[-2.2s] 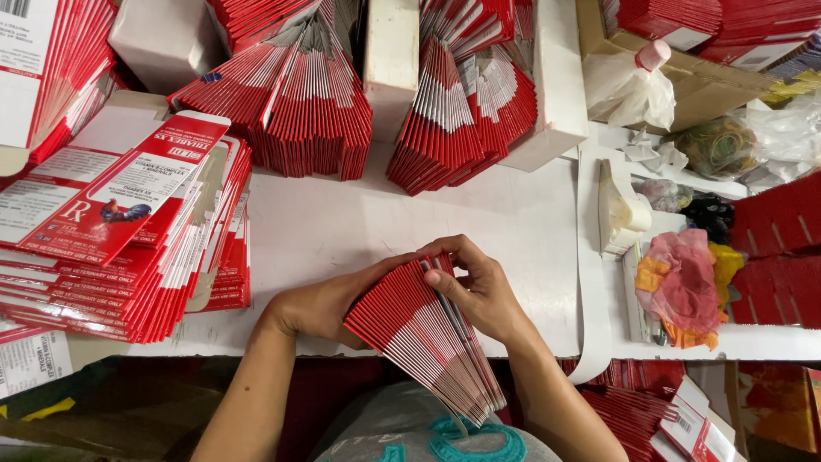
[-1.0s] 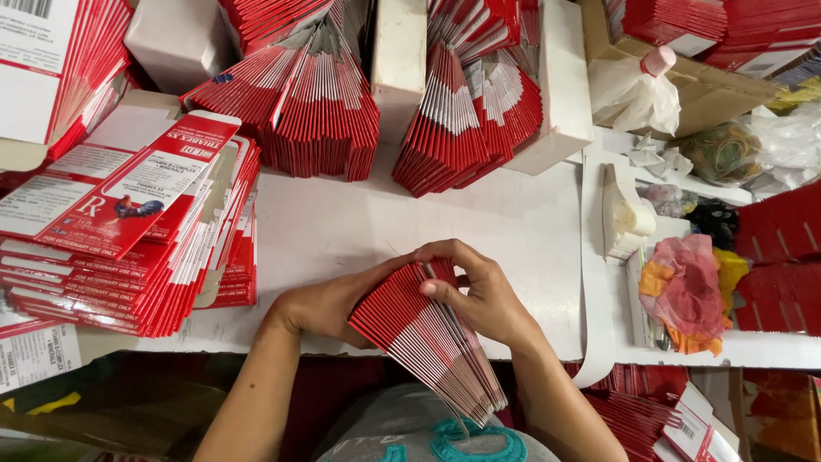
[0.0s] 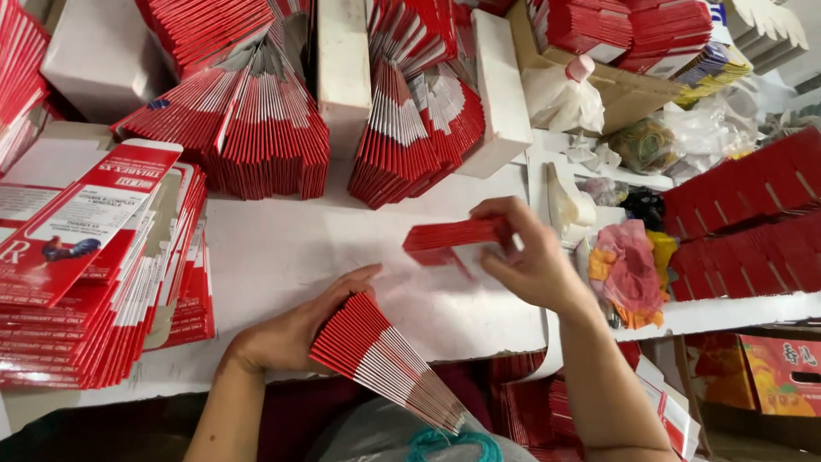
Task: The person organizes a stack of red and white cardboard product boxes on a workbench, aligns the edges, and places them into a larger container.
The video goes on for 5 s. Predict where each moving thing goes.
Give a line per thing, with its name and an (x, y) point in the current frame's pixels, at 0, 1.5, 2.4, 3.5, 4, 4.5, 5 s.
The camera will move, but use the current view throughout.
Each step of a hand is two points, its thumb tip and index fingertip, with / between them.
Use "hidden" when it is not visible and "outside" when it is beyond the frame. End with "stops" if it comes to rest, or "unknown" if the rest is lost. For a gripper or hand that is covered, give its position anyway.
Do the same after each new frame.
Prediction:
fanned stack of flat red and white cartons: (382, 359) (393, 356) (386, 357) (385, 357) (385, 357) (379, 361) (378, 383)
left hand: (354, 382)/(378, 285) (359, 383)/(381, 294) (347, 386)/(367, 272) (352, 387)/(367, 272) (353, 383)/(368, 270) (348, 392)/(354, 284) (345, 384)/(357, 314)
right hand: (483, 255)/(479, 212) (478, 290)/(452, 285) (388, 303)/(367, 301) (381, 308)/(357, 303) (365, 320)/(355, 298) (374, 319)/(360, 307) (442, 274)/(430, 247)

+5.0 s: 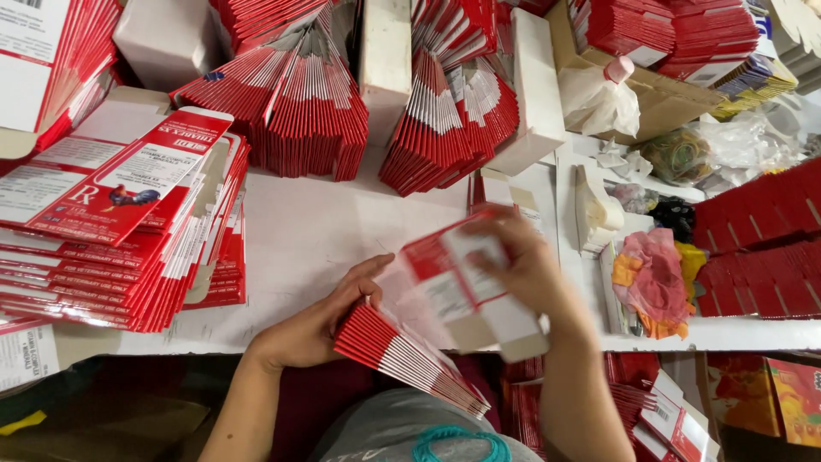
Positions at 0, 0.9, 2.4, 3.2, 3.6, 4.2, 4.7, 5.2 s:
fanned stack of flat red and white cartons: (400, 357) (383, 341) (391, 338) (391, 341) (394, 342) (396, 329) (404, 304) (399, 298)
small bundle of flat red and white cartons: (472, 285) (496, 208) (496, 208) (496, 208) (496, 208) (496, 208) (496, 208) hidden
small bundle of flat red and white cartons: hidden hidden hidden hidden hidden (441, 321) (586, 212) (511, 200)
left hand: (368, 355)/(387, 288) (347, 340)/(383, 295) (355, 351)/(389, 276) (357, 350)/(389, 277) (357, 344)/(388, 269) (369, 345)/(382, 255) (366, 327)/(382, 252) (362, 320)/(378, 252)
right hand: (471, 260)/(462, 232) (491, 200)/(492, 193) (376, 293)/(379, 273) (373, 298)/(367, 284) (370, 302)/(366, 272) (415, 289)/(408, 260) (528, 265)/(504, 259) (502, 255)/(485, 252)

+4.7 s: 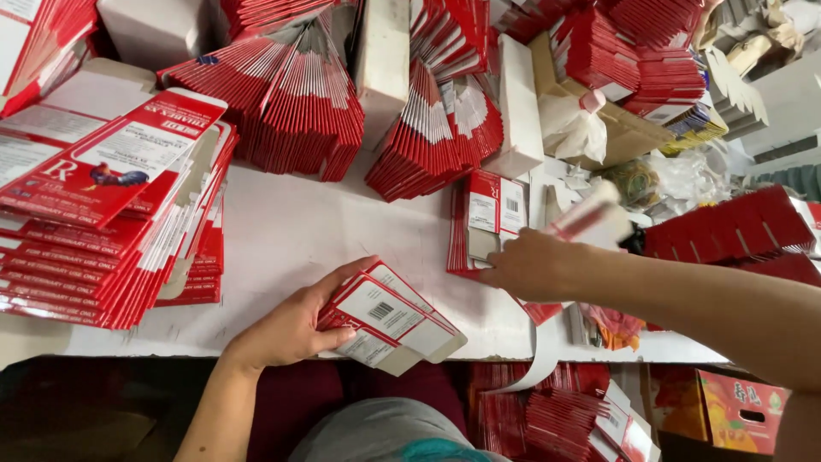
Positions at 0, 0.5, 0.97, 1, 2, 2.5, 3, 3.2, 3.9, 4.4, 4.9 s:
fanned stack of flat red and white cartons: (391, 318) (386, 312) (435, 303) (451, 292) (507, 297) (501, 281) (313, 320) (301, 291) (245, 407) (189, 442) (132, 454)
small bundle of flat red and white cartons: (575, 237) (504, 220) (526, 231) (524, 233) (506, 222) (473, 217) stops
left hand: (351, 342)/(371, 264) (347, 334)/(367, 263) (384, 299)/(405, 261) (400, 291)/(423, 249) (465, 286)/(494, 252) (451, 286)/(472, 256) (300, 355)/(284, 305) (190, 434)/(159, 384) outside outside outside
right hand: (513, 284)/(488, 277) (487, 272)/(470, 269) (571, 260)/(576, 246) (563, 262)/(567, 248) (522, 264)/(530, 238) (591, 266)/(582, 245) (328, 295)/(317, 283) (319, 285)/(305, 262) (260, 391)/(239, 373) (204, 424)/(170, 402) (169, 422)/(140, 397)

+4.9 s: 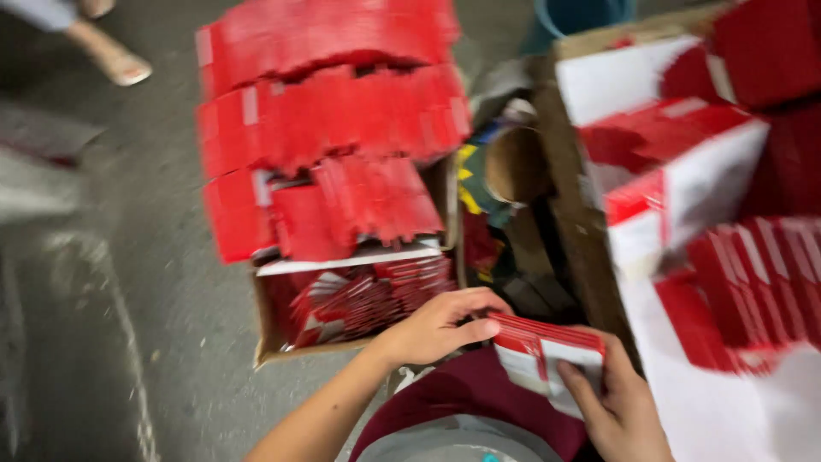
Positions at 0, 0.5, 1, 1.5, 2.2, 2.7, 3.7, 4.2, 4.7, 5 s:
fanned stack of flat red and white cartons: (545, 362) (565, 331) (567, 342) (574, 399) (709, 438) (730, 372) hidden hidden (737, 368) (737, 368)
thick stack of flat red and white cartons: (378, 199) (378, 199) (378, 199) (378, 199) (378, 199) (378, 199) (378, 199) (272, 217) (306, 186) (317, 183)
left hand: (496, 329)/(507, 320) (556, 343)/(563, 313) (574, 349)/(575, 330) (612, 454)/(629, 433) outside/(643, 446) (580, 394)/(601, 364) (345, 274)/(309, 242) (354, 280)/(334, 264) (360, 284)/(337, 268) (357, 282)/(340, 271)
right hand: (562, 368)/(567, 334) (599, 361)/(612, 334) (605, 379)/(615, 352) outside outside/(798, 437) outside (319, 250)/(370, 161) (323, 268)/(366, 165) (335, 260)/(340, 180) (331, 253)/(348, 188)

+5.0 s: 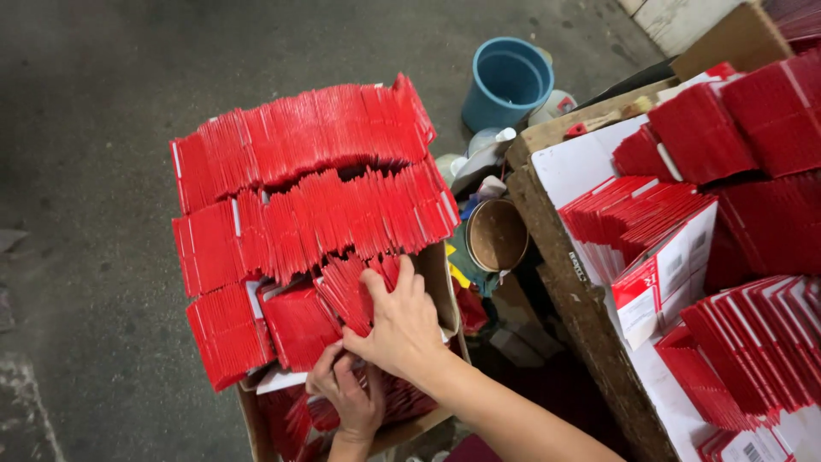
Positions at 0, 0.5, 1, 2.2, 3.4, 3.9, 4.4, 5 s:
thick stack of flat red and white cartons: (359, 290) (412, 314) (532, 332) outside outside outside outside outside
left hand: (370, 359)/(354, 348) (385, 352)/(375, 343) (410, 343)/(404, 324) outside/(534, 410) outside outside outside outside
right hand: (351, 334)/(369, 271) (416, 364)/(429, 304) (548, 381)/(606, 341) unknown

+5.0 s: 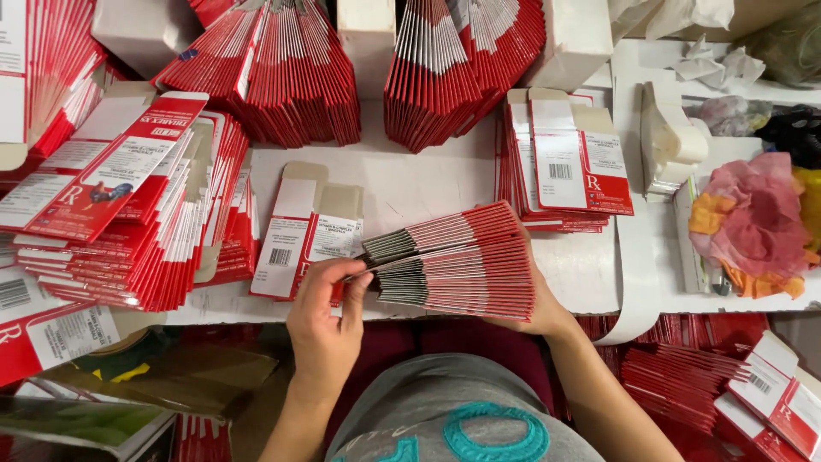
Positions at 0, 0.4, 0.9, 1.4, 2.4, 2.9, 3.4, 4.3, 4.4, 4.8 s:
thick stack of flat red and white cartons: (452, 263) (442, 270) (443, 274) (451, 275) (456, 287) (456, 278) (480, 282) (473, 273) (473, 276) (478, 279)
single flat red and white carton: hidden (419, 263) (390, 250) (321, 165) (411, 318) (439, 278) (375, 263) hidden hidden hidden
left hand: (369, 276)/(354, 264) (356, 287)/(345, 287) (267, 262)/(243, 267) (161, 204)/(166, 203) (363, 276)/(400, 246) (412, 302)/(434, 263) (334, 281)/(324, 238) (472, 256)/(461, 190) (480, 271)/(460, 195) (487, 373)/(474, 209)
right hand: (468, 318)/(498, 211) (464, 320)/(494, 218) (463, 315)/(496, 210) (469, 321)/(492, 218) (467, 335)/(489, 240) (463, 326)/(519, 213) (469, 323)/(498, 220) (465, 329)/(488, 219) stops

